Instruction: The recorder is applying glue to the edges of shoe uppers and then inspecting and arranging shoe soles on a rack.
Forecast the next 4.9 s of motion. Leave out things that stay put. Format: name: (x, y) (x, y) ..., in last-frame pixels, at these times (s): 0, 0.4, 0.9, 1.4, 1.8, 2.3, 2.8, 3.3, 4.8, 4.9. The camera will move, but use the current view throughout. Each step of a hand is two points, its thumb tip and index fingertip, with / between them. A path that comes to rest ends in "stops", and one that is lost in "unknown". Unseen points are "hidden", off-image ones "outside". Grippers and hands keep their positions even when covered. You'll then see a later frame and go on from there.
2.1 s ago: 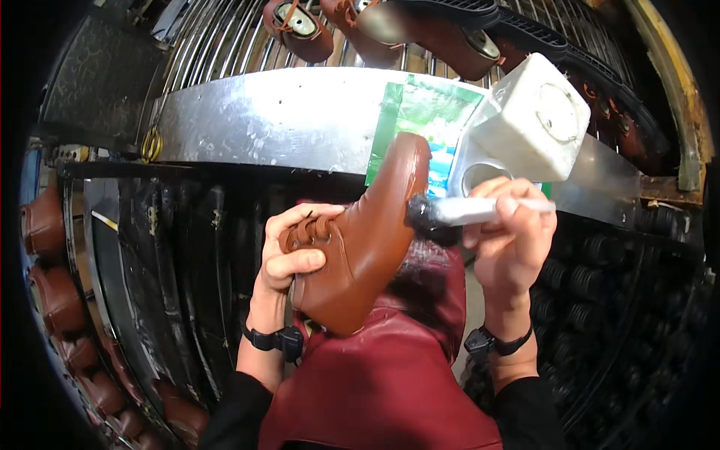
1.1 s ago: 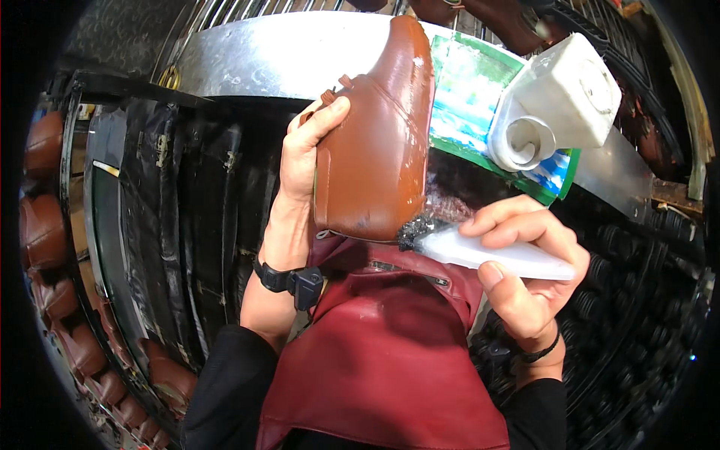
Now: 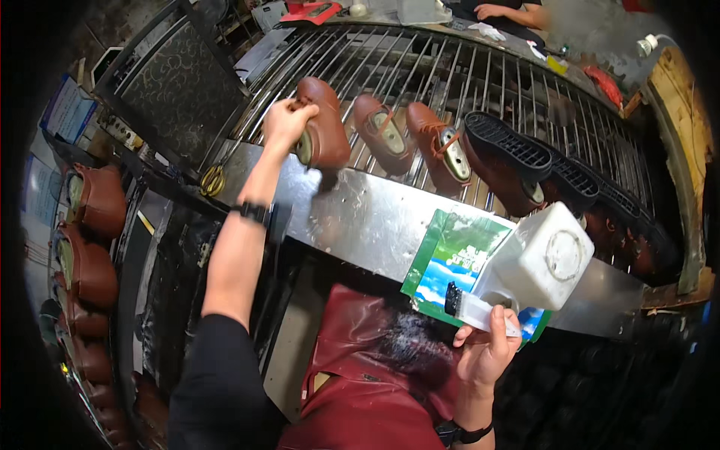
white-handled glue brush: (478, 312) (472, 291) (434, 317) (498, 314) (500, 321) (422, 302) (421, 311) (425, 376) (498, 319) (502, 319)
brown leather shoe upper: (321, 124) (352, 146) stops
brown leather shoe upper: (150, 411) (150, 411) (157, 422) (216, 375) (340, 313) (367, 305) (367, 307) (372, 314) (382, 300) (391, 316)
left hand: (314, 110)/(305, 113) (321, 137)/(289, 129) (144, 413)/(139, 414) (226, 359)/(212, 331) (338, 305)/(325, 283) (358, 309)/(360, 302) (360, 307)/(366, 295) (365, 303)/(371, 280) (351, 321)/(353, 286) (355, 335)/(359, 301)
right hand: (502, 307)/(493, 319) (504, 290)/(492, 290) (454, 310)/(450, 305) (500, 313)/(505, 308) (504, 316)/(503, 314) (433, 294)/(430, 293) (432, 302)/(428, 303) (416, 385)/(419, 373) (514, 314)/(506, 314) (526, 314)/(510, 315)

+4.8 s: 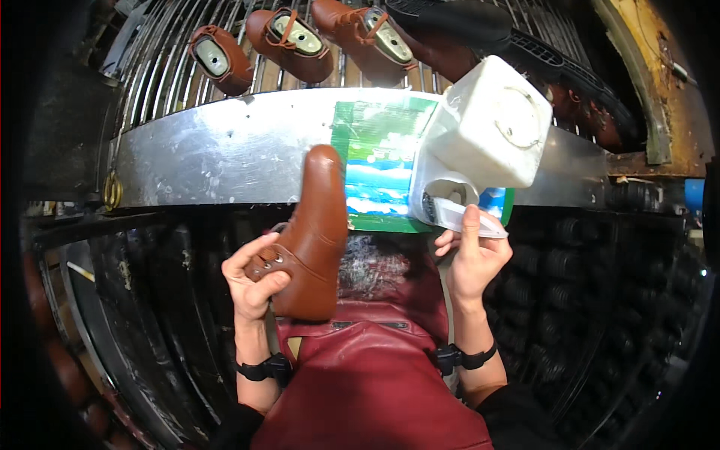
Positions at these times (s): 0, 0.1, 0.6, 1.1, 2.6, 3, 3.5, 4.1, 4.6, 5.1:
white-handled glue brush: (459, 217) (463, 216) (430, 274) (389, 376) (430, 204) (416, 190) (425, 175) (472, 213) (438, 229) (346, 159)
brown leather shoe upper: (309, 238) (327, 252) (329, 268) (317, 254) (173, 85) (194, 81) (217, 72) stops
brown leather shoe upper: outside outside outside outside outside outside outside (206, 408) (300, 263) (295, 253)
left hand: (286, 278)/(272, 234) (297, 292)/(286, 248) (286, 295)/(300, 251) (271, 255)/(285, 235) (155, 76)/(149, 76) (180, 53)/(159, 61) outside (181, 400)/(175, 383) (287, 256)/(281, 253) (289, 258)/(284, 250)
right hand: (476, 208)/(467, 209) (492, 205)/(472, 209) (453, 271)/(441, 270) (382, 376)/(383, 367) (463, 189)/(450, 202) (451, 175)/(435, 179) (454, 182)/(438, 167) (473, 209)/(475, 199) (465, 215)/(446, 218) (338, 147)/(338, 154)

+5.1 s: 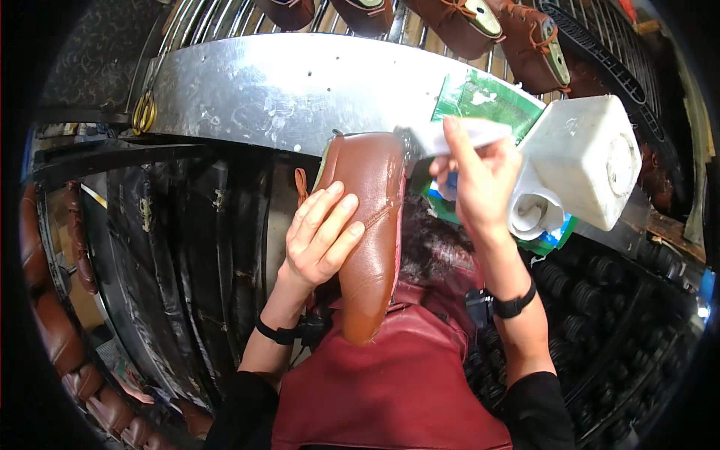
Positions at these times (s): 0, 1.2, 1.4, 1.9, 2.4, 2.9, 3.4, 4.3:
white-handled glue brush: (452, 137) (461, 332) (472, 361) (538, 217) (546, 231) (547, 250) (462, 357) (543, 321)
brown leather shoe upper: (366, 225) (384, 259) (390, 253) (397, 127) (396, 198) (441, 269) (408, 271) (407, 245)
left hand: (355, 228)/(357, 221) (352, 218)/(372, 190) (350, 207)/(377, 172) (361, 163)/(379, 69) (337, 245)/(330, 170) (376, 290)/(392, 225) (367, 238)/(386, 198) (371, 216)/(396, 186)
right hand: (449, 123)/(443, 128) (466, 334)/(463, 327) (465, 371)/(474, 355) (529, 232)/(537, 199) (555, 231)/(551, 224) (579, 249)/(558, 248) (462, 361)/(466, 349) (542, 336)/(549, 289)

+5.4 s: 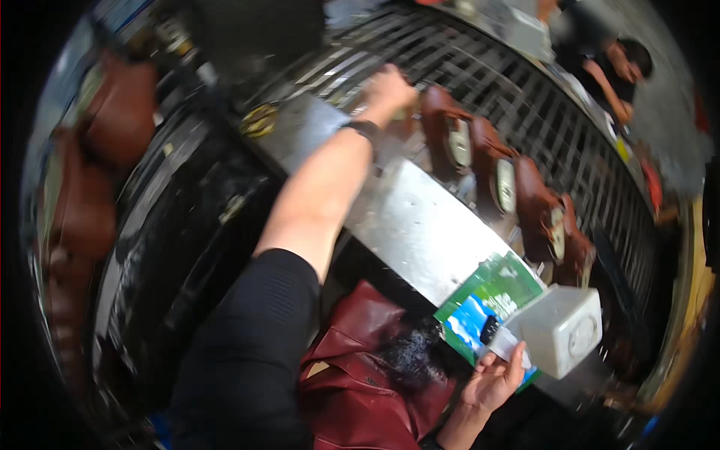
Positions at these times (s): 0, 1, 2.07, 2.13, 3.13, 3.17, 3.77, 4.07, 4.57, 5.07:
white-handled glue brush: (504, 341) (515, 381) (464, 327) (477, 310) (458, 394) (462, 396) (490, 374) (515, 376) (506, 376) (457, 346)
brown leather shoe upper: (399, 115) (439, 158) (439, 158) (439, 158) (439, 158) (439, 158) (439, 158) (439, 158) (439, 158) hidden
brown leather shoe upper: hidden (142, 367) (417, 325) (418, 326) (420, 352) (420, 350) (423, 352) (455, 359) (453, 344) (416, 334)
left hand: (412, 87)/(393, 75) (144, 314)/(148, 291) (385, 325)/(393, 322) (387, 325)/(395, 322) (407, 320)/(430, 306) (408, 318)/(432, 305) (400, 323)/(414, 310) (394, 323)/(404, 318) (393, 326)/(402, 322) (398, 327)/(410, 321)
right hand: (526, 346)/(518, 340) (525, 382)/(526, 377) (473, 320)/(468, 317) (479, 303)/(474, 302) (466, 400)/(466, 393) (466, 401)/(467, 393) (515, 378)/(500, 374) (520, 376)/(521, 373) (527, 376)/(515, 371) (484, 342)/(469, 343)

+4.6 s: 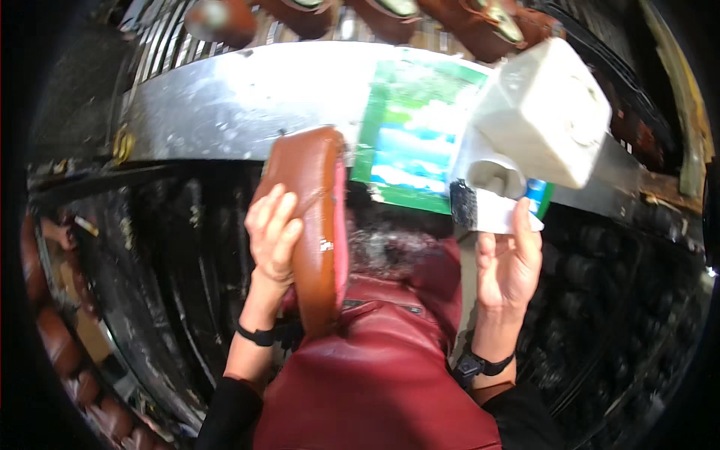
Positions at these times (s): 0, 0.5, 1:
white-handled glue brush: (492, 210) (377, 210) (379, 361)
left hand: (304, 230)/(297, 222) (307, 228)/(303, 214) (309, 220)/(303, 195)
right hand: (524, 197)/(500, 198) (409, 183)/(392, 196) (386, 362)/(387, 348)

